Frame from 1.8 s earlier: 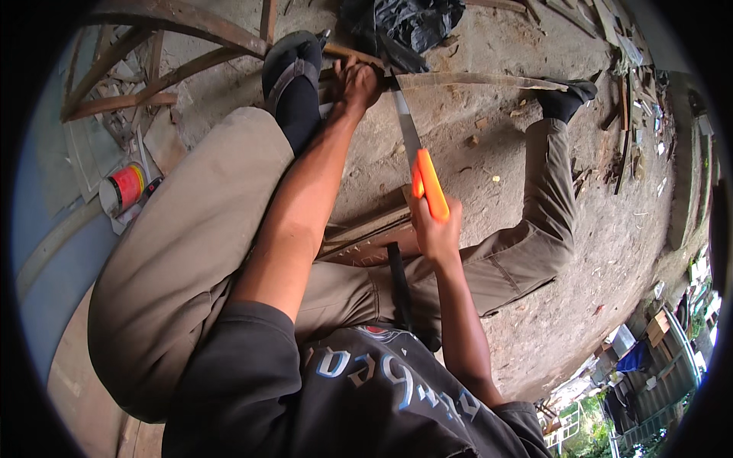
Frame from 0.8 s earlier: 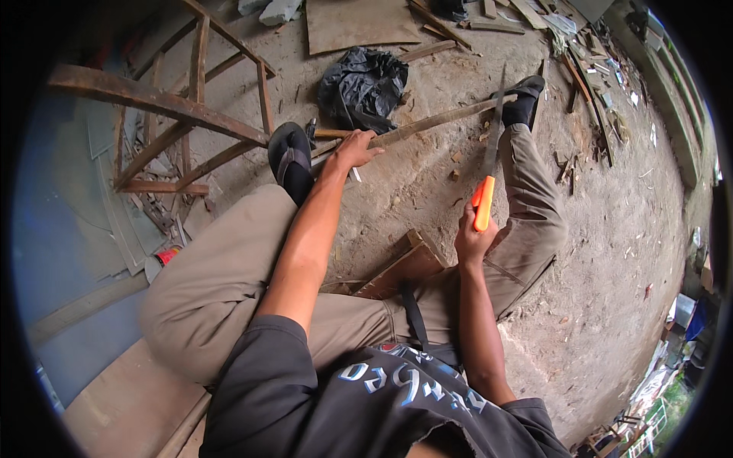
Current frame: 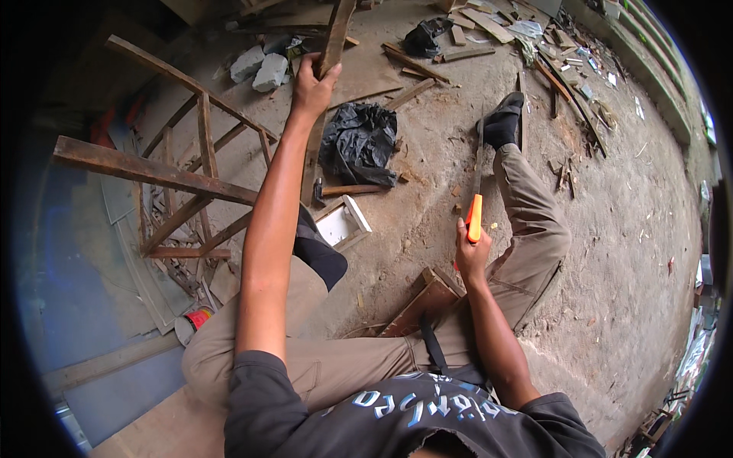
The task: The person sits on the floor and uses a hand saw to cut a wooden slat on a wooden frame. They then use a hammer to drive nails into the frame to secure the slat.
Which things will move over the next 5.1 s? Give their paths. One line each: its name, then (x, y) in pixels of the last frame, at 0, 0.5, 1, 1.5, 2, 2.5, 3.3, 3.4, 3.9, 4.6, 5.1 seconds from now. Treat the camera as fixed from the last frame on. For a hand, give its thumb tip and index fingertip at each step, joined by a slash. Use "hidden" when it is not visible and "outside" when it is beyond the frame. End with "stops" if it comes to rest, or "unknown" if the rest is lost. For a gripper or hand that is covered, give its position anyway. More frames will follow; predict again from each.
hand saw with orange handle: (478, 187) (484, 186) (512, 165) (524, 157) (472, 162) (445, 184) (479, 192) (446, 219) (420, 238) (410, 250) (410, 252)
long wooden slat: (328, 63) (312, 78) (311, 115) (336, 206) (363, 203) (364, 187) (379, 203) (379, 206) (384, 200) (390, 196) (390, 197)
left hand: (340, 66)/(329, 60) (347, 92)/(362, 94) (337, 117)/(372, 107) (319, 202)/(335, 182) (326, 223)/(338, 206) (346, 214)/(343, 216) (374, 219)/(363, 208) (377, 221)/(366, 207) (372, 214)/(367, 205) (376, 210)/(372, 202) (382, 212)/(375, 210)
right hand: (459, 221)/(462, 236) (458, 213)/(456, 223) (506, 149)/(492, 152) (482, 160)/(474, 167) (444, 173)/(443, 174) (429, 191)/(430, 194) (461, 238)/(464, 254) (447, 267)/(453, 277) (424, 283)/(435, 289) (418, 292)/(430, 298) (419, 285)/(431, 296)

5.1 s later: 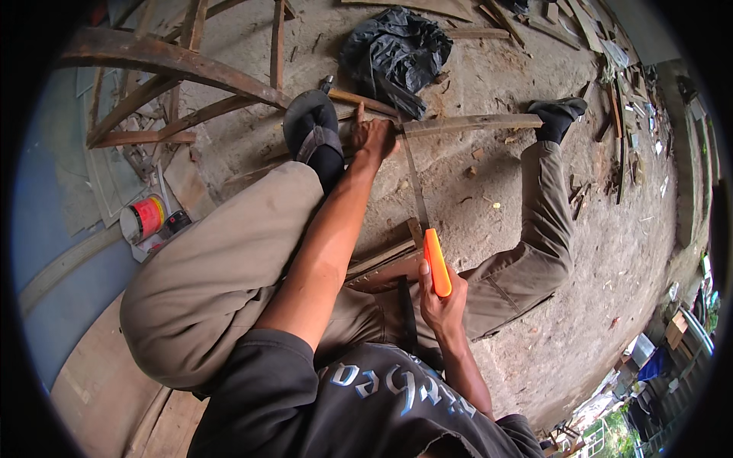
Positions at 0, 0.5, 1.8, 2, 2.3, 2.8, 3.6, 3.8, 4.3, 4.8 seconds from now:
hand saw with orange handle: (425, 218) (428, 212) (424, 203) (420, 202) (418, 177) (413, 164) (419, 192) (413, 147) (428, 257) (423, 230)
right hand: (423, 262)/(429, 276) (427, 253)/(431, 265) (422, 246)/(423, 250) (415, 244)/(418, 248) (415, 215)/(418, 218) (411, 209)/(416, 217) (417, 234)/(420, 242) (409, 176)/(413, 189) (428, 325)/(426, 323) (419, 285)/(422, 287)

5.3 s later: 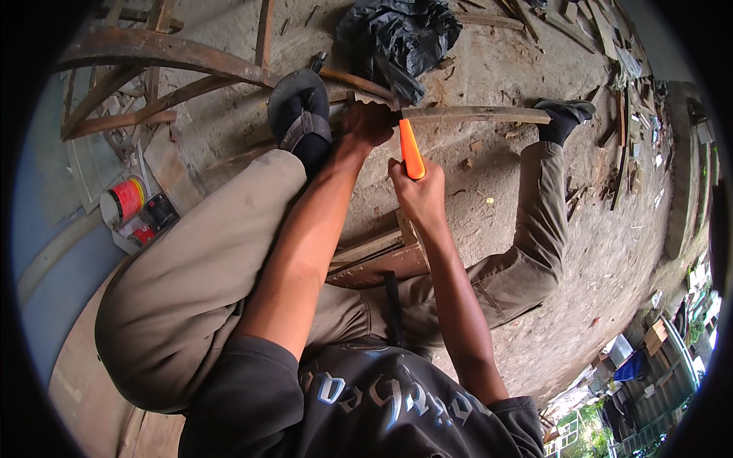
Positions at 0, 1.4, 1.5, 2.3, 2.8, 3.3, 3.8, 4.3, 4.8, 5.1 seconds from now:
hand saw with orange handle: (405, 126) (425, 267) (423, 266) (420, 191) (419, 167) (418, 184) (419, 206) (422, 230) (419, 238) (433, 242)
long wooden slat: (412, 114) (411, 129) (409, 125) (417, 124) (419, 127) (413, 124) (412, 126) (415, 127) (412, 125) (419, 128)
right hand: (393, 163)/(403, 176) (420, 336)/(422, 335) (418, 335)/(420, 334) (408, 250)/(410, 262) (409, 224)/(411, 235) (411, 242)/(414, 253) (413, 260)/(413, 265) (411, 278)/(412, 286) (407, 287)/(409, 295) (427, 280)/(425, 291)

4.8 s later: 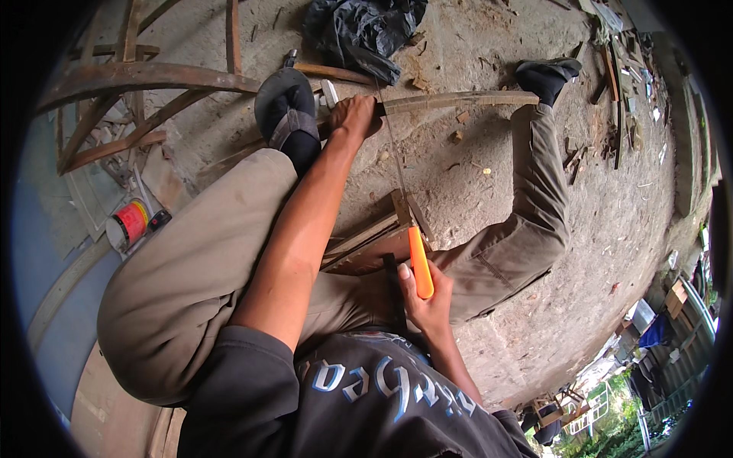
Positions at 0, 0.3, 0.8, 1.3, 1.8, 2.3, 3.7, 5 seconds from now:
hand saw with orange handle: (410, 215) (425, 218) (407, 173) (399, 136) (404, 146) (405, 162) (414, 145) (426, 210)
long wooden slat: (394, 106) (404, 109) (397, 105) (401, 107) (402, 110) (397, 97) stops
left hand: (374, 116)/(362, 109) (376, 112)/(375, 106) (373, 119)/(368, 116) (374, 121)/(371, 118) (376, 126)/(372, 123) (372, 110)/(369, 103) (381, 118)/(372, 116) (373, 108)/(371, 97)
right hand: (403, 266)/(407, 276) (422, 257)/(423, 269) (402, 211)/(406, 219) (401, 190)/(404, 192) (400, 196)/(403, 198) (399, 206)/(401, 209) (411, 185)/(417, 199) (427, 269)/(428, 268)

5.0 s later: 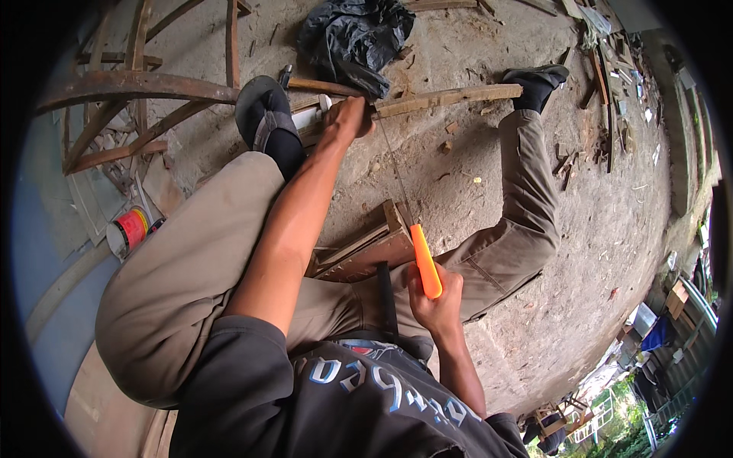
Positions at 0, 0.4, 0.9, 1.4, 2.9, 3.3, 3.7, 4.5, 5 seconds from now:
hand saw with orange handle: (411, 215) (409, 208) (408, 210) (403, 205) (391, 165) (396, 161) (396, 185) (398, 162) (406, 184)
left hand: (363, 120)/(361, 110) (368, 122)/(363, 113) (366, 113)/(358, 104) (365, 116)/(359, 107) (367, 109)/(365, 101) (361, 112)/(358, 105) (364, 119)/(362, 113) (370, 117)/(370, 107) (369, 132)/(364, 125)
right hand: (414, 272)/(414, 272) (408, 257)/(408, 256) (410, 261)/(412, 260) (405, 267)/(406, 267) (386, 219)/(390, 220) (397, 222)/(402, 222) (391, 235)/(396, 233) (396, 214)/(398, 216) (405, 225)/(406, 231)

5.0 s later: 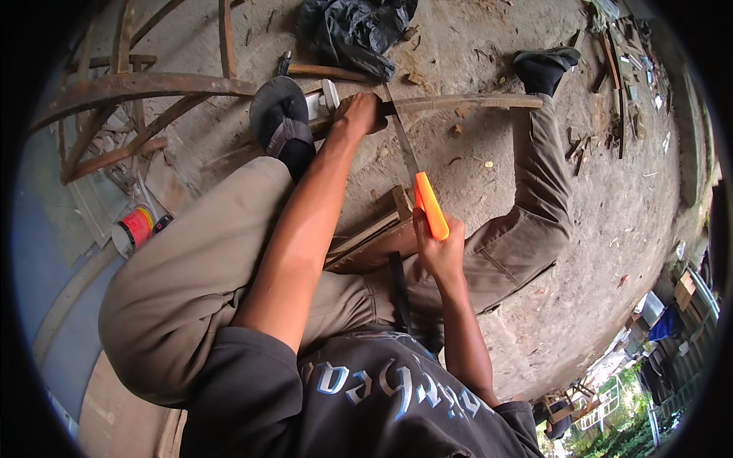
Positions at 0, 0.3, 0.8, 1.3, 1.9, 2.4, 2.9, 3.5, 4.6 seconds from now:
hand saw with orange handle: (417, 172) (407, 177) (411, 184) (429, 196) (417, 217) (419, 231) (410, 152) (409, 151) (424, 223)
right hand: (417, 215)/(418, 220) (400, 222)/(404, 229) (411, 234)/(412, 235) (424, 251)/(424, 252) (409, 276)/(413, 277) (412, 284)/(413, 284) (402, 205)/(407, 210) (404, 206)/(407, 207) (423, 277)/(422, 279)

